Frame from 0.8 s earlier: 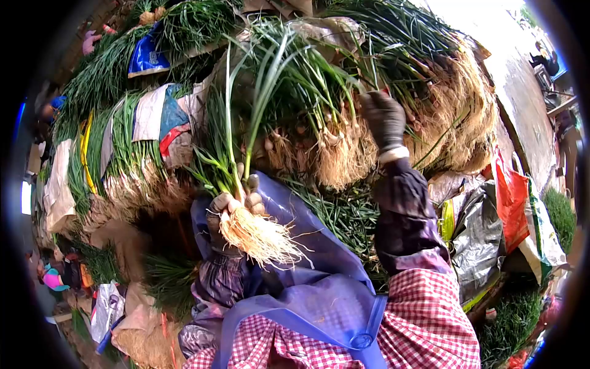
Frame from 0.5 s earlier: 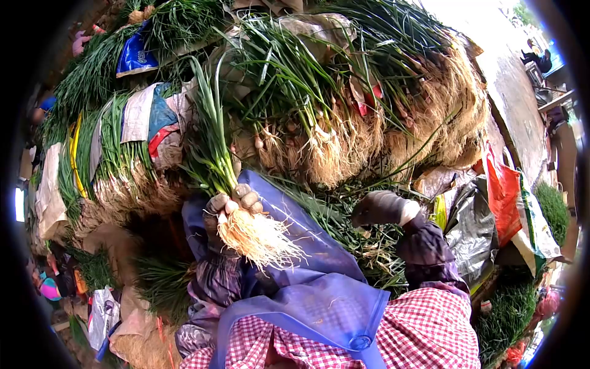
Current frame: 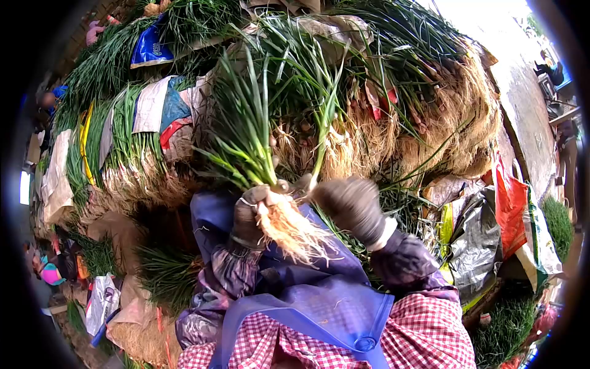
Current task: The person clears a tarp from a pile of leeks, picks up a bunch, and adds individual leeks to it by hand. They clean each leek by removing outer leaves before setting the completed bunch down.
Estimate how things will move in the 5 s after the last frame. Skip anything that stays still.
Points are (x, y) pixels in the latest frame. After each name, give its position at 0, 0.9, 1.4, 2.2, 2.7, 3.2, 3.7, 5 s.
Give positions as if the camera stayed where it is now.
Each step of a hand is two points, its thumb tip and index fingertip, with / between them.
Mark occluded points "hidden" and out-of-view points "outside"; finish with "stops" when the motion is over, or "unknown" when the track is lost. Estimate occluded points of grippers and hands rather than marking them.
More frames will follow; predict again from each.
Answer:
bunch of leeks: (264, 177) (257, 183) (235, 178) (262, 182) (248, 192) (249, 190) (246, 185) (252, 191)
single leek: (324, 138) (269, 148) hidden hidden hidden hidden hidden hidden
single leek: hidden hidden (322, 111) (307, 119) (277, 154) (260, 153) hidden hidden
single leek: hidden hidden hidden hidden hidden (324, 93) (351, 78) hidden
left hand: (267, 188)/(282, 160) (249, 197)/(275, 185) (228, 186)/(246, 175) (252, 197)/(270, 184) (244, 204)/(263, 176) (234, 202)/(271, 187) (232, 203)/(265, 186) (239, 204)/(268, 190)
right hand: (323, 191)/(322, 191) (317, 178)/(314, 147) (342, 204)/(337, 192) (298, 144)/(299, 133) (331, 140)/(333, 135) (338, 113)/(348, 111) (369, 97)/(381, 97) (369, 203)/(363, 205)

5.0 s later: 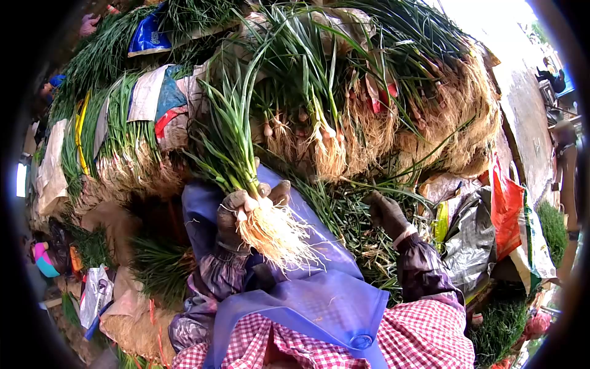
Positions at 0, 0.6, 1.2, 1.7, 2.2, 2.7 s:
bunch of leeks: (245, 181) (251, 184) (256, 190) (243, 193) (246, 190) (247, 184)
thick leek: (331, 100) (339, 114) (285, 155) (267, 155) (266, 147) hidden
left hand: (232, 195)/(262, 181) (249, 191)/(275, 179) (246, 196)/(267, 198) (245, 199)/(263, 204) (245, 194)/(261, 202) (252, 192)/(265, 202)
right hand: (365, 197)/(359, 199) (340, 148)/(340, 147) (295, 181)/(280, 170) (353, 145)/(352, 149) (353, 199)/(359, 194) (348, 149)/(343, 150)

